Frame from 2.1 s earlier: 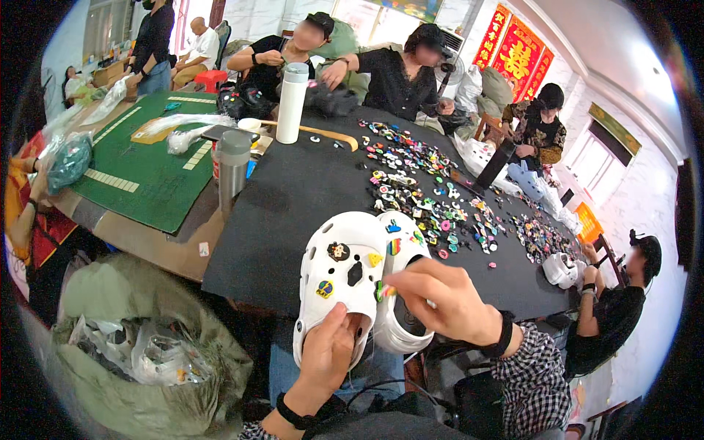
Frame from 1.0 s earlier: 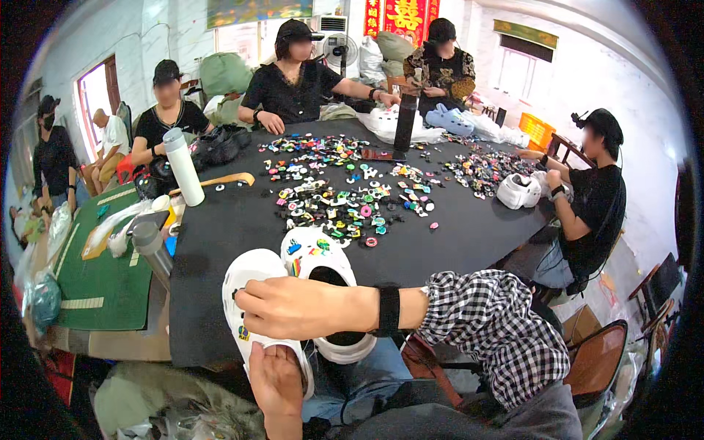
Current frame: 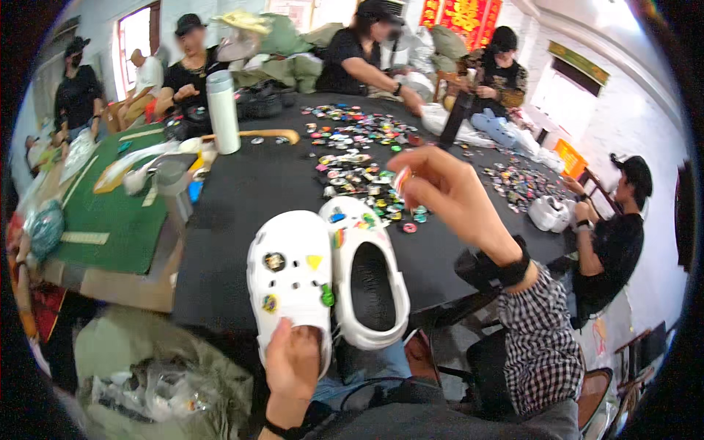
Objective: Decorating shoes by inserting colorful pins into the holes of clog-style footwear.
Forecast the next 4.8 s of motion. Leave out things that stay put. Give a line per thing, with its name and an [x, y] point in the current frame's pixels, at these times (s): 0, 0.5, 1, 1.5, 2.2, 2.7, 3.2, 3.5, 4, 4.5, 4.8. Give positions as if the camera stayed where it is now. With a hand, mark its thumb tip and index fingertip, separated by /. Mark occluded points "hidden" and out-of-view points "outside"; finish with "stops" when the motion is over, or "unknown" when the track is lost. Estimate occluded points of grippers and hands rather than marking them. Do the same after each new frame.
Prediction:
white clog with round charms: [292, 286] [298, 293] [294, 295] [284, 299] [285, 312] [288, 303] [269, 288] [271, 283] [282, 276] [281, 283] [284, 288]
green shoe charm: [327, 295] [339, 305] hidden hidden hidden hidden [304, 300] [304, 286] [315, 261] stops
rainbow shoe charm: [400, 181] [299, 296] [316, 309] [311, 316] [313, 316] [312, 316] [272, 292] [272, 275] [286, 251] [285, 258] [283, 253]
left hand: [274, 320]/[288, 302] [298, 328]/[297, 299] [314, 337]/[298, 308] [307, 341]/[291, 314] [311, 344]/[299, 322] [306, 343]/[297, 321] [257, 327]/[262, 298] [261, 318]/[276, 293] [320, 310]/[307, 274] [299, 339]/[297, 301] [256, 374]/[243, 347]
right hand: [403, 185]/[393, 173] [306, 296]/[302, 284] [320, 309]/[319, 296] [317, 303]/[301, 290] [318, 311]/[248, 259] [318, 306]/[258, 252] [371, 352]/[367, 322] [361, 357]/[355, 324] [365, 357]/[346, 336] [345, 361]/[320, 352] [342, 360]/[335, 349]

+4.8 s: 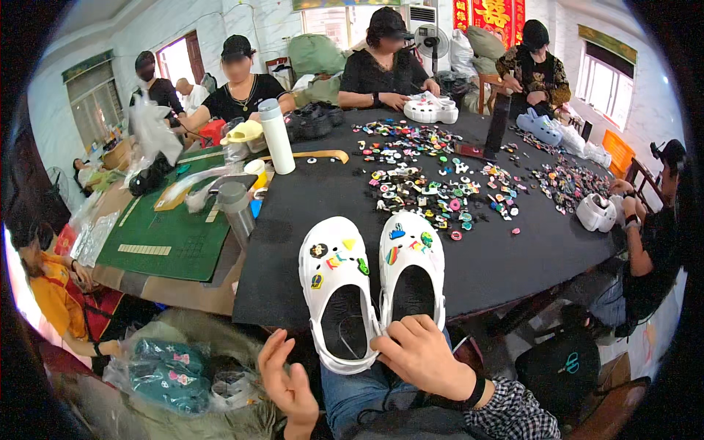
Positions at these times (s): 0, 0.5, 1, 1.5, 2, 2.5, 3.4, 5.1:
white clog with round charms: [338, 291] [301, 300] [159, 307] [168, 251] stops
white clog with blue thumbs-up charm: [411, 277] [364, 269] [190, 255] [199, 220] stops
green shoe charm: [363, 265] [318, 262] [137, 268] hidden hidden hidden hidden hidden
rainbow shoe charm: [336, 260] [290, 256] [126, 271] hidden hidden hidden hidden hidden
teal clog with star charm: [171, 356] [171, 356] [171, 356] [171, 356] [171, 356] [147, 376] [264, 254] [333, 327]
teal clog with soccer ball charm: [171, 386] [171, 386] [171, 386] [171, 386] [171, 386] [120, 385] [342, 253] [353, 249]
clear plastic bag: [167, 371] [167, 371] [167, 371] [167, 371] [169, 379] [132, 384] [305, 280] [362, 282]
left hand: [304, 364]/[295, 341] [371, 377]/[321, 363] [220, 343]/[166, 346] [186, 340]/[157, 328] [151, 395]/[155, 399] [137, 385]/[134, 386] [374, 397]/[386, 377] [289, 351]/[283, 334]
right hand: [384, 357]/[378, 346] [329, 363]/[340, 344] [179, 337]/[170, 319] [226, 296]/[189, 283] [263, 352]/[234, 343] [271, 393]/[245, 376] [405, 276]/[404, 238] [422, 311]/[421, 280]

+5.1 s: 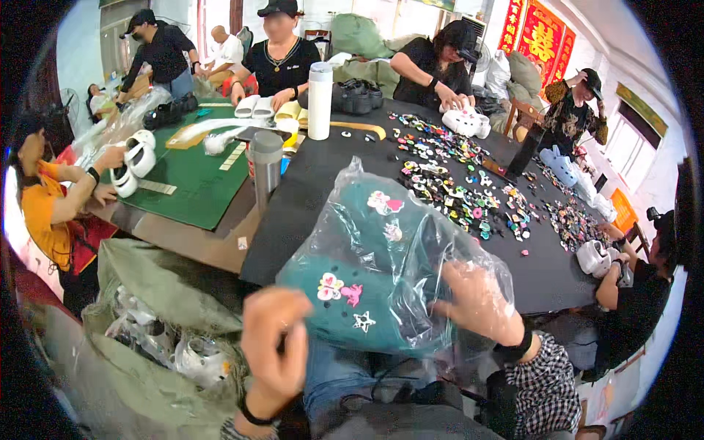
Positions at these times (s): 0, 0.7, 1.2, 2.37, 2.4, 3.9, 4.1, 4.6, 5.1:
teal clog with star charm: [347, 306] [351, 337] [367, 342] [404, 277] [407, 279] [341, 264] [331, 228] [330, 220] [334, 217]
teal clog with soccer ball charm: [385, 229] [386, 262] [407, 258] [429, 201] [431, 201] [397, 239] [395, 246] [393, 258] [393, 253]
clear plastic bag: [391, 264] [393, 284] [367, 294] [147, 201] [149, 200] [390, 51] [390, 51] hidden hidden
left hand: [307, 325]/[308, 306] [287, 249]/[300, 242] [211, 242]/[214, 226] [168, 198]/[172, 188] [170, 199]/[175, 190] [356, 280]/[366, 285] [349, 253]/[367, 243] [368, 275]/[395, 253] [402, 279]/[389, 268]
right hand: [438, 306]/[446, 275] [448, 326]/[452, 313] [475, 328]/[476, 304] [469, 254]/[466, 240] [469, 255]/[466, 240] [423, 309]/[428, 298] [422, 316]/[427, 303] [408, 328]/[412, 323] [415, 336]/[416, 317]

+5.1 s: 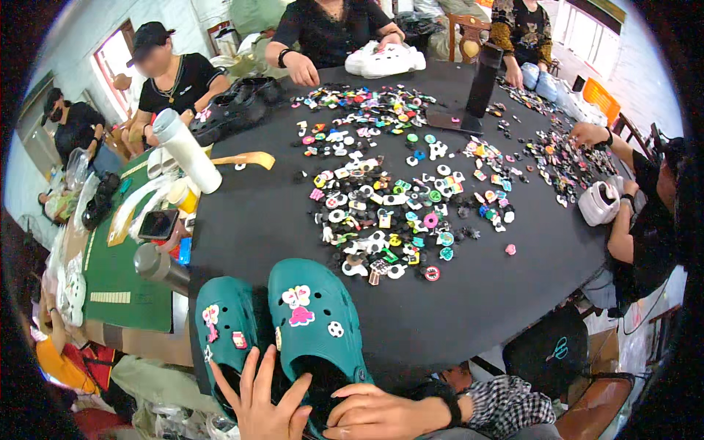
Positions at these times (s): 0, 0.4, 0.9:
small black-and-white shoe charm: [374, 277] [366, 278] [369, 248]
right hand: outside/[337, 436] [388, 280]/[379, 269] [374, 243]/[367, 236]

